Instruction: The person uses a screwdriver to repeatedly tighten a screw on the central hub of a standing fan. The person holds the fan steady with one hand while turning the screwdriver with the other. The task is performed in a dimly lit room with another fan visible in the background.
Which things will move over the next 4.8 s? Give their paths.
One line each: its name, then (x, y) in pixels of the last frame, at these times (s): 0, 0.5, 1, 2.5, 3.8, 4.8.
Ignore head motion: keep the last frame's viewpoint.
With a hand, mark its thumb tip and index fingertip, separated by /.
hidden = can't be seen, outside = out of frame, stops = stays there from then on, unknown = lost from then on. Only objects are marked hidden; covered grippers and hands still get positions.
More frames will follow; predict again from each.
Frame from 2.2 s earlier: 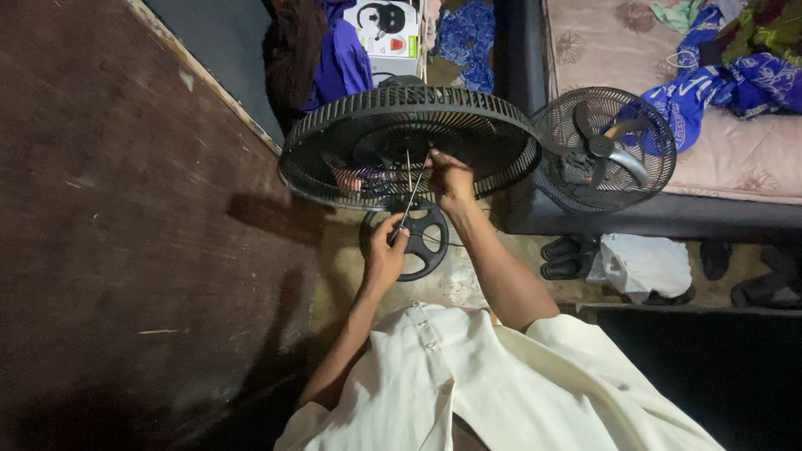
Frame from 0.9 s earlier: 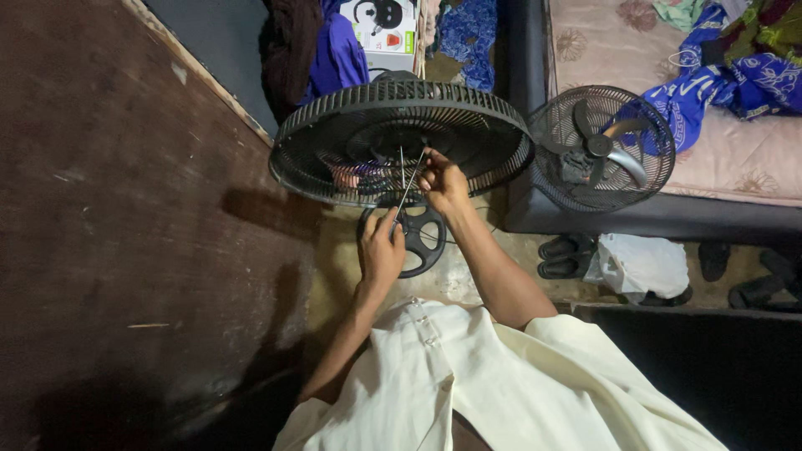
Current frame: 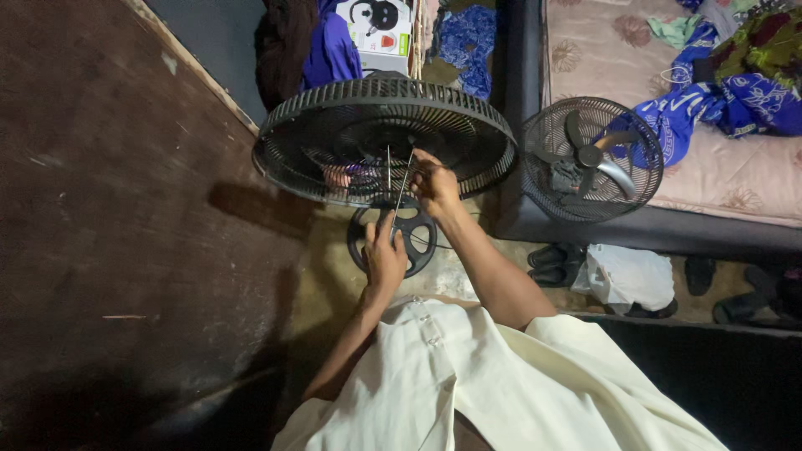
screwdriver with black handle: (397, 207) (407, 205) (406, 207) (329, 238) (313, 252) (320, 248)
left hand: (400, 233)/(393, 212) (410, 233)/(407, 210) (413, 229)/(406, 211) (326, 270)/(325, 255) (303, 285)/(305, 268) (309, 281)/(312, 264)
right hand: (422, 161)/(415, 151) (413, 165)/(413, 161) (416, 163)/(412, 158) (402, 201)/(400, 194) (387, 145)/(389, 144) (381, 143)/(386, 150)

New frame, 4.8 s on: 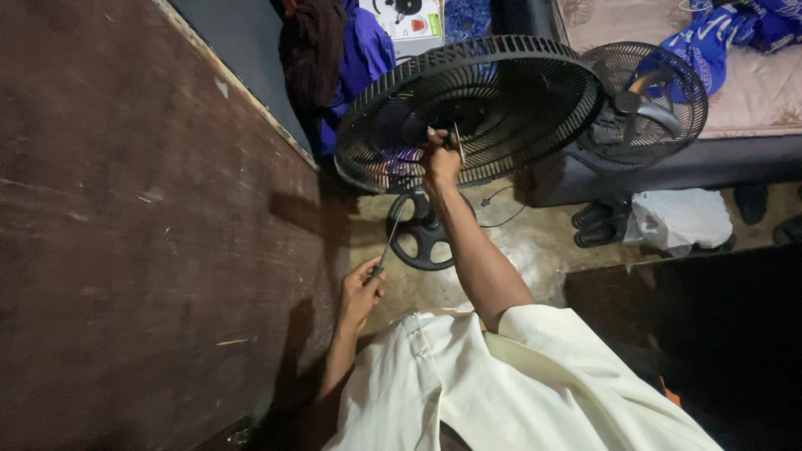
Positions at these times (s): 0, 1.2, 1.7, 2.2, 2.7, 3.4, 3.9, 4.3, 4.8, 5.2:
screwdriver with black handle: (388, 243) (405, 199) (410, 197) (436, 194) (441, 198) (429, 196) (422, 197) (419, 207) (414, 203) (413, 199)
left hand: (385, 276)/(383, 260) (405, 226)/(402, 211) (415, 226)/(410, 212) (454, 219)/(442, 204) (458, 210)/(446, 192) (438, 209)/(428, 195) (430, 210)/(418, 197) (418, 214)/(421, 202) (420, 217)/(412, 203) (417, 217)/(409, 200)
right hand: (430, 130)/(435, 136) (418, 143)/(429, 153) (420, 145)/(424, 154) (458, 138)/(447, 148) (449, 162)/(440, 171) (434, 162)/(426, 166) (418, 164)/(417, 164) (418, 164)/(413, 163) (416, 154)/(414, 158) (417, 157)/(415, 156)

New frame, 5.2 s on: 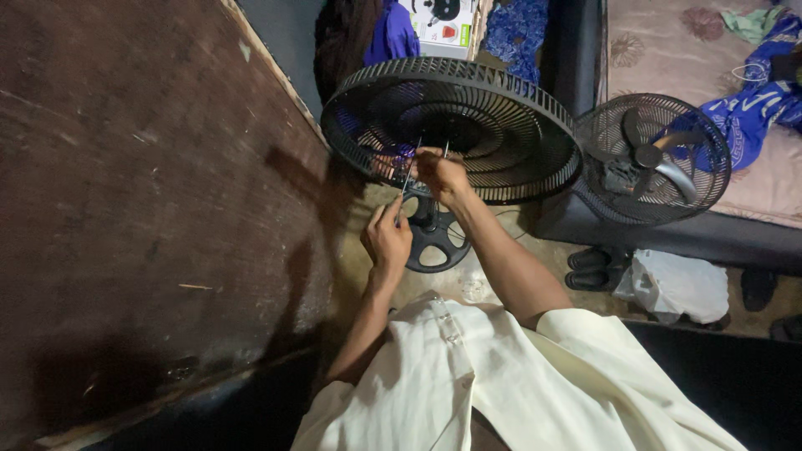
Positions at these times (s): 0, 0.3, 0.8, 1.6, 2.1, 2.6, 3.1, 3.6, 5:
left hand: (404, 212)/(399, 193) (393, 201)/(398, 200) (399, 193)/(391, 184) (398, 205)/(398, 194) (398, 206)/(394, 195) (402, 209)/(400, 193) (395, 211)/(397, 191) (397, 212)/(393, 197) (401, 208)/(403, 201)
right hand: (421, 153)/(420, 152) (418, 155)/(415, 150) (419, 140)/(416, 139) (422, 144)/(417, 143) (429, 133)/(418, 136) (434, 136)/(426, 136) (430, 130)/(427, 136) (428, 133)/(425, 135) (431, 138)/(418, 139)

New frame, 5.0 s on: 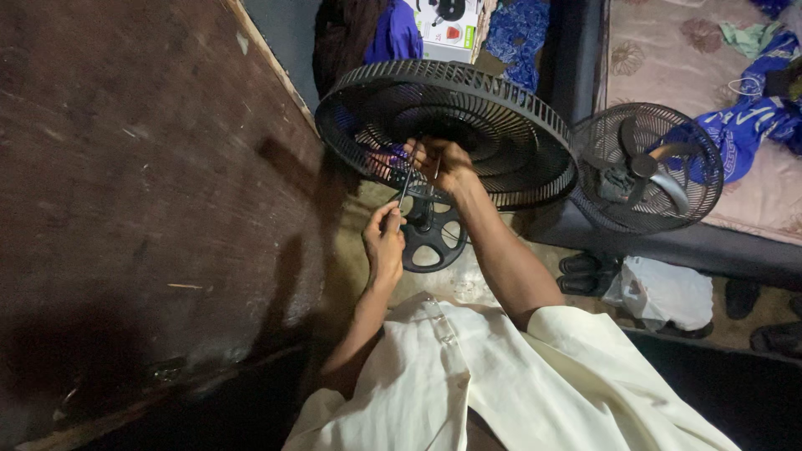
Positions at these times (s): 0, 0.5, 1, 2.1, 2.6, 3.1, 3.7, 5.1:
screwdriver with black handle: (402, 194) (404, 195) (406, 193) (400, 192) (399, 186) (403, 185) (398, 186) (396, 241)
left hand: (397, 211)/(400, 204) (401, 211)/(403, 204) (400, 211)/(403, 204) (399, 205)/(396, 197) (397, 200)/(398, 195) (400, 198)/(400, 189) (396, 201)/(394, 193) (385, 267)/(385, 260)
right hand: (430, 140)/(418, 141) (431, 140)/(421, 141) (469, 197)/(464, 204) (534, 197)/(534, 199) (533, 191)/(532, 199) (542, 197)/(536, 207) (539, 198)/(536, 202) (559, 176)/(565, 179)

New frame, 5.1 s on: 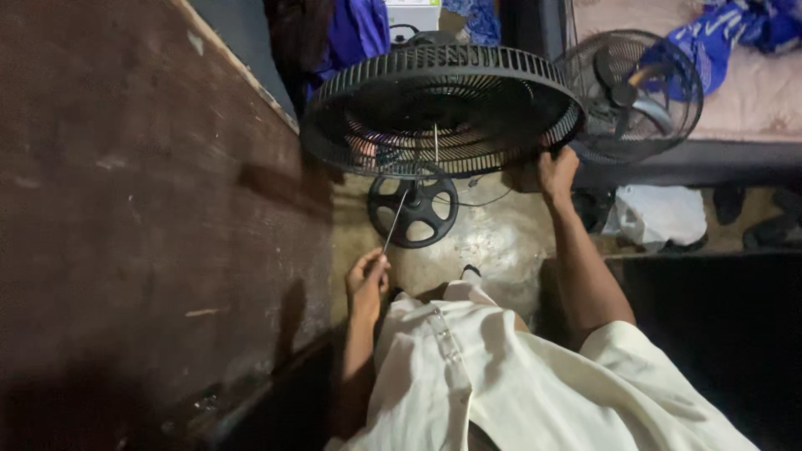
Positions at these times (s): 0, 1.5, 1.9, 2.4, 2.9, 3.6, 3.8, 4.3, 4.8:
screwdriver with black handle: (391, 232) (387, 196) (366, 189) (353, 196) (382, 256) (432, 264) (429, 235) (396, 212) (381, 197)
left hand: (383, 260)/(382, 252) (392, 221)/(385, 211) (367, 213)/(363, 205) (361, 220)/(361, 213) (389, 267)/(389, 264) (435, 288)/(438, 278) (431, 259)/(435, 252) (405, 229)/(408, 222) (387, 225)/(390, 217)
right hand: (547, 145)/(554, 148) (437, 197)/(447, 184) (432, 142)/(435, 129) (430, 184)/(428, 173) (448, 221)/(444, 222) (464, 235)/(461, 232) (470, 200)/(465, 197) (462, 113)/(462, 108) (471, 118)/(472, 113)

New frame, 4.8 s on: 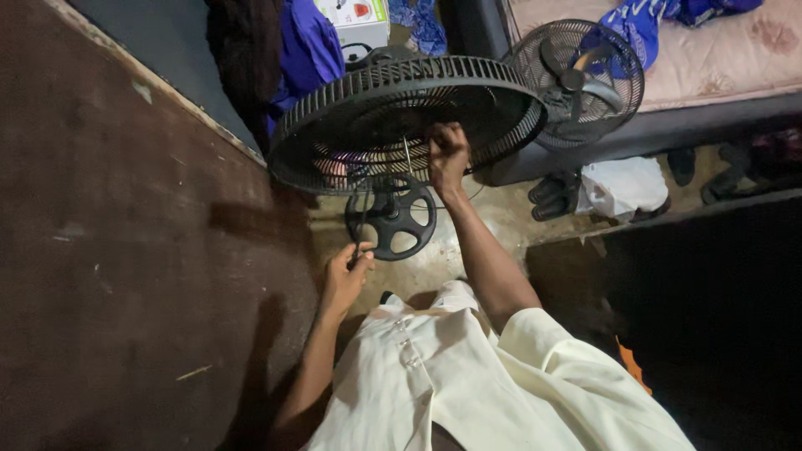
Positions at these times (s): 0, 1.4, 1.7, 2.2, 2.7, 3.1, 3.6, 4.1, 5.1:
screwdriver with black handle: (360, 231) (412, 209) (410, 204) (409, 197) (408, 195) (409, 193) (404, 192) (407, 194) (412, 194)
left hand: (370, 257)/(372, 248) (416, 236)/(410, 212) (413, 232)/(407, 208) (407, 230)/(406, 202) (404, 229)/(404, 201) (406, 227)/(405, 198) (404, 223)/(401, 197) (406, 226)/(403, 200) (413, 224)/(408, 198)
right hand: (434, 137)/(434, 132) (421, 149)/(420, 159) (423, 152)/(414, 150) (426, 148)/(419, 150) stops

